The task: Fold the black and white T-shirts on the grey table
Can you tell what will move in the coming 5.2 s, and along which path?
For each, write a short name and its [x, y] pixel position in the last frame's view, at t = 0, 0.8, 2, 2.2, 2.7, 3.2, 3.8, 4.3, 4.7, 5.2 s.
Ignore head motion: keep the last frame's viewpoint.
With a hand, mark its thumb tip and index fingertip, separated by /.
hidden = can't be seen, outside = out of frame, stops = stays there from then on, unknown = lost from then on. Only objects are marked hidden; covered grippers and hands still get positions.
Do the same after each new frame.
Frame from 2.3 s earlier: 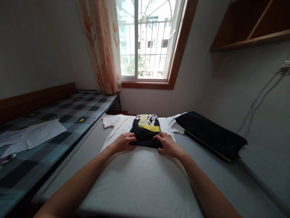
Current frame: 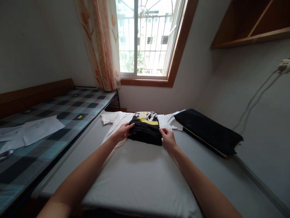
black T-shirt with yellow and white print: [145, 127] [145, 128] [145, 128] [145, 128] [146, 128] [151, 124] [157, 127] [192, 122] [216, 103] [213, 125]
left hand: [136, 125]/[135, 125] [134, 132]/[133, 123] [133, 130]/[131, 126] [134, 130]/[133, 125] [138, 130]/[139, 128] [144, 127]/[146, 125] [155, 133]/[155, 128] [179, 93]/[179, 89] [230, 120]/[221, 113] [245, 146]/[234, 136]
right hand: [158, 129]/[159, 133] [158, 134]/[158, 131] [157, 135]/[160, 137] [157, 134]/[162, 139] [156, 136]/[160, 141] [170, 126]/[176, 125] [175, 125]/[178, 124] [207, 83]/[209, 83] [243, 104]/[252, 102] [235, 128]/[240, 125]

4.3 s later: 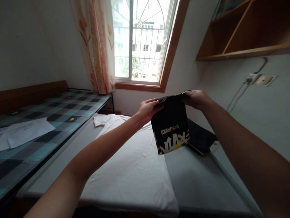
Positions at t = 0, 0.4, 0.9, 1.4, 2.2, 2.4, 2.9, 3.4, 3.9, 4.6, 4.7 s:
black T-shirt with yellow and white print: [170, 123] [194, 108] [194, 128] stops
white T-shirt: [128, 156] [128, 156] [128, 156] [128, 156] [128, 156] [128, 151] [126, 151] [125, 156] [122, 154] [123, 151] [124, 151]
left hand: [160, 99]/[161, 95] [203, 122]/[198, 117] [217, 145]/[210, 136] [194, 144]/[193, 140] [115, 132]/[114, 127] [115, 134]/[114, 128] [115, 135]/[113, 128] [110, 142]/[109, 133] [98, 128]/[98, 124] [91, 127]/[92, 127] [89, 126]/[90, 126]
right hand: [184, 91]/[186, 91] [216, 109]/[222, 108] [213, 130]/[216, 127] [216, 133]/[218, 130] [162, 130]/[165, 125] [149, 137]/[152, 129] [148, 139]/[155, 132] [148, 146]/[155, 137] [148, 138]/[151, 135] [151, 130]/[154, 127] [152, 130]/[156, 126]

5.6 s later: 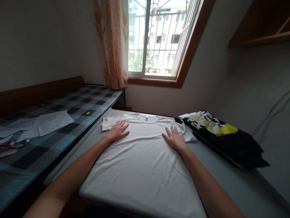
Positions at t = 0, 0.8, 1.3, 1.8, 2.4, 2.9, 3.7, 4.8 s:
white T-shirt: [144, 152] [140, 148] [140, 145] [139, 145] [139, 147] [140, 148] stops
left hand: [129, 133]/[129, 125] [128, 122]/[127, 116] [129, 117]/[128, 112] [128, 115]/[128, 111] [124, 121]/[125, 116] [122, 131]/[124, 124] [115, 128]/[116, 124] [118, 140]/[118, 141]
right hand: [163, 134]/[166, 127] [158, 123]/[161, 118] [157, 119]/[160, 115] [158, 117]/[159, 116] [159, 121]/[160, 117] [161, 129]/[162, 124] [169, 133]/[170, 130] [164, 132]/[166, 136]

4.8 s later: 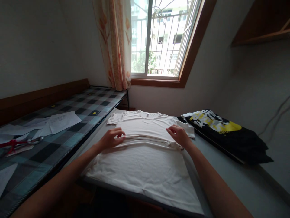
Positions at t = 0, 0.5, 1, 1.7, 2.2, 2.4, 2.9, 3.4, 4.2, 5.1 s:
white T-shirt: [145, 146] [145, 146] [143, 147] [145, 145] [146, 161] [145, 161] [146, 148] [146, 148] [146, 144] [145, 145]
left hand: [124, 137]/[124, 137] [100, 173]/[105, 160] [86, 178]/[94, 171] [95, 151]/[99, 144] [51, 173]/[50, 173] [63, 166]/[64, 166] [95, 141]/[97, 140] [95, 142]/[97, 140] [114, 141]/[118, 136] [110, 144]/[110, 144]
right hand: [167, 130]/[169, 134] [182, 189]/[181, 178] [202, 217]/[188, 195] [199, 169]/[198, 166] [235, 202]/[222, 194] [222, 192]/[212, 189] [196, 157]/[193, 157] [199, 162]/[194, 162] [180, 152]/[175, 148] [181, 159]/[181, 159]

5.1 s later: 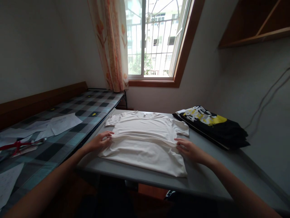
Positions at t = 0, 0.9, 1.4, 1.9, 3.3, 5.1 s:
white T-shirt: [144, 139] [145, 132] [145, 126] [144, 126] [142, 142] hidden
left hand: [112, 139]/[112, 140] [128, 125]/[130, 123] [129, 119]/[131, 117] [117, 125]/[117, 126] [123, 129]/[122, 123] unknown
right hand: [175, 147]/[175, 148] [162, 130]/[161, 130] [161, 122]/[160, 122] [171, 132]/[170, 135] [163, 132]/[165, 126] [165, 132]/[166, 127]

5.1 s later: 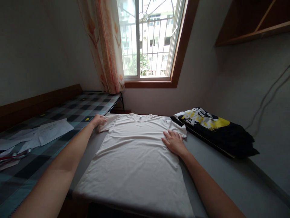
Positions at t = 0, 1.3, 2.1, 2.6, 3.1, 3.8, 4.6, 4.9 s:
right hand: [163, 138]/[164, 132] [163, 139]/[163, 132] [167, 134]/[167, 130] [180, 131]/[186, 133] [164, 122]/[164, 122] [157, 129]/[157, 128] [152, 126]/[155, 120] [154, 126]/[156, 121]

